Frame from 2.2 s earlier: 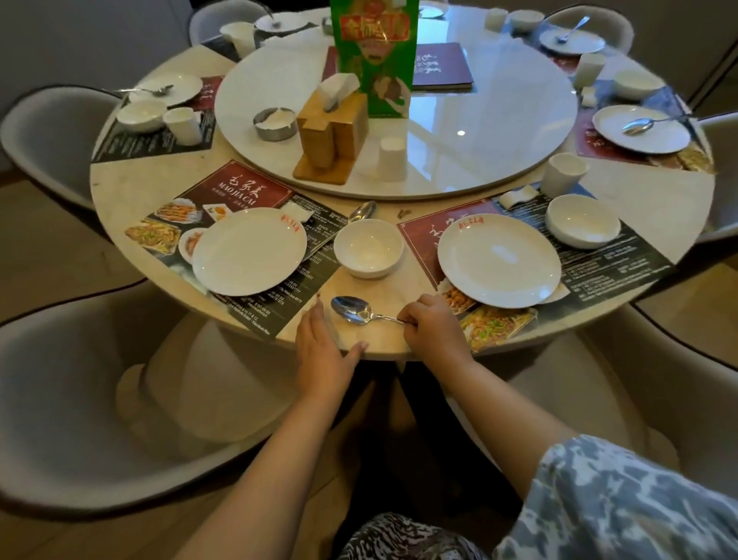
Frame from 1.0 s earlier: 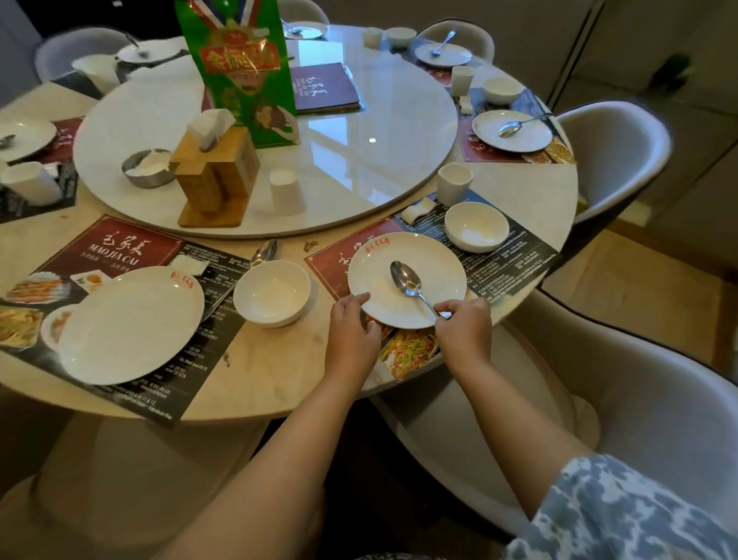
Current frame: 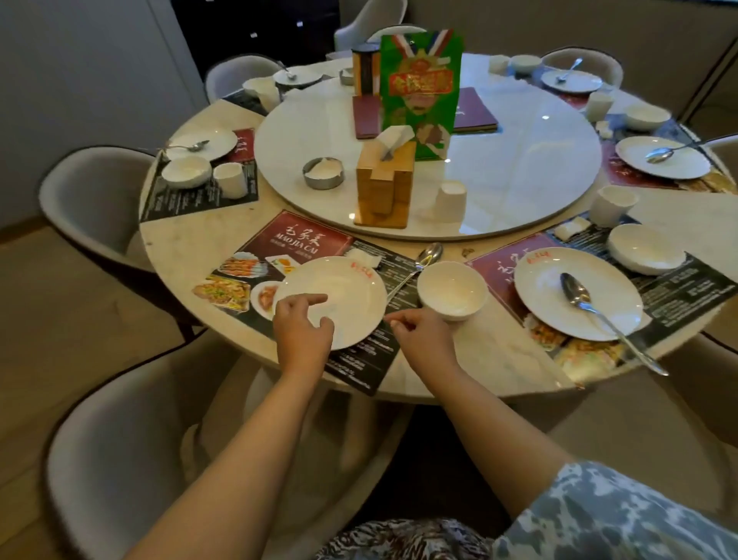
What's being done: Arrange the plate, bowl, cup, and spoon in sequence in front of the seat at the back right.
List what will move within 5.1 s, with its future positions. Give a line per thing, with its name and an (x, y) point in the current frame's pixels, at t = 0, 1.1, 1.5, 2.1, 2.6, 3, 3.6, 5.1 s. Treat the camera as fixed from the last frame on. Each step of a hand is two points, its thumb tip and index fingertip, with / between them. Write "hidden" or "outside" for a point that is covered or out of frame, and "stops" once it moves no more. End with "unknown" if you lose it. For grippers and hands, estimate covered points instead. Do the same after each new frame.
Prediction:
white plate with red lettering: (333, 300) (280, 262) stops
small white bowl: (452, 290) (452, 290) (452, 290) (452, 290) (450, 287) (420, 286) (338, 296) (338, 296)
left hand: (325, 316)/(325, 296) (247, 290)/(230, 263) (241, 288)/(224, 261) (340, 284)/(345, 270) (419, 290)/(410, 266) (394, 294)/(390, 273) (312, 309)/(308, 289) (375, 256)/(385, 253)
right hand: (394, 319)/(385, 311) (326, 276)/(329, 261) (322, 272)/(324, 259) (375, 284)/(365, 276) (452, 305)/(462, 277) (439, 301)/(443, 273) (358, 305)/(360, 283) (405, 278)/(408, 269)

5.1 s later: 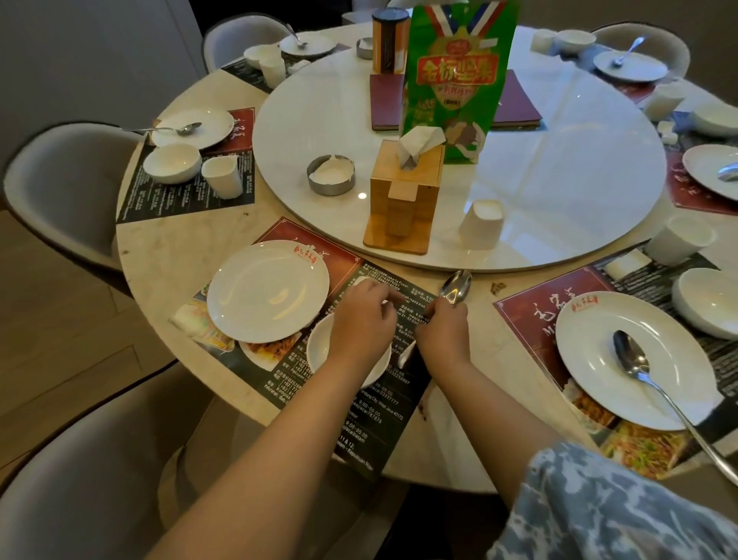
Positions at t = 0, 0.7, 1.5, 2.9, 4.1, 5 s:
metal spoon: (445, 303) (430, 325) (270, 299) (260, 325) stops
small white cup: (482, 224) (482, 224) (482, 224) (482, 224) (461, 236) (429, 298)
left hand: (388, 302)/(401, 297) (391, 295)/(406, 291) (255, 323)/(270, 345) (373, 282)/(388, 279) (434, 246)/(440, 247) (408, 286)/(412, 276)
right hand: (421, 322)/(427, 311) (422, 331)/(427, 333) (295, 302)/(287, 303) (420, 294)/(418, 276) (459, 251)/(482, 218) (418, 321)/(439, 285)

